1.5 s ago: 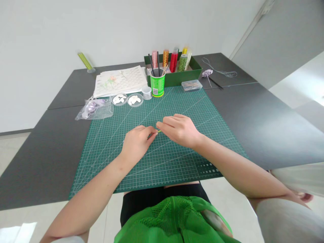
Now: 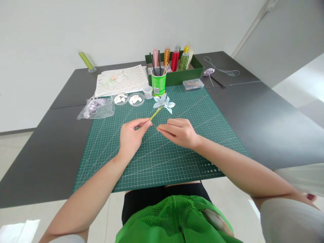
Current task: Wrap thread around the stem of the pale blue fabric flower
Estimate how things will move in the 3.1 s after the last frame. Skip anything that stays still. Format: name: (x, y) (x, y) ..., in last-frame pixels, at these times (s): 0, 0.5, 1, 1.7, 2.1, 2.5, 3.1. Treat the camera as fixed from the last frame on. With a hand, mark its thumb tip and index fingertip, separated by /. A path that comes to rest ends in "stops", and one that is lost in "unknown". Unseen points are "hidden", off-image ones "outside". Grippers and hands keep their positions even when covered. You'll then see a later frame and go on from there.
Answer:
pale blue fabric flower with green stem: (161, 108) (161, 107) (163, 109) (169, 118) (172, 121) (169, 117) (169, 113)
left hand: (151, 122)/(152, 119) (152, 121)/(152, 118) (152, 123)/(154, 120) (154, 125)/(158, 123) (155, 127)/(159, 125) (153, 126)/(156, 124) (161, 129)/(161, 128)
right hand: (160, 129)/(159, 130) (159, 125)/(158, 123) (160, 126)/(158, 128) (165, 124)/(161, 129) (165, 127)/(161, 130) (167, 130)/(155, 114) (164, 121)/(159, 117)

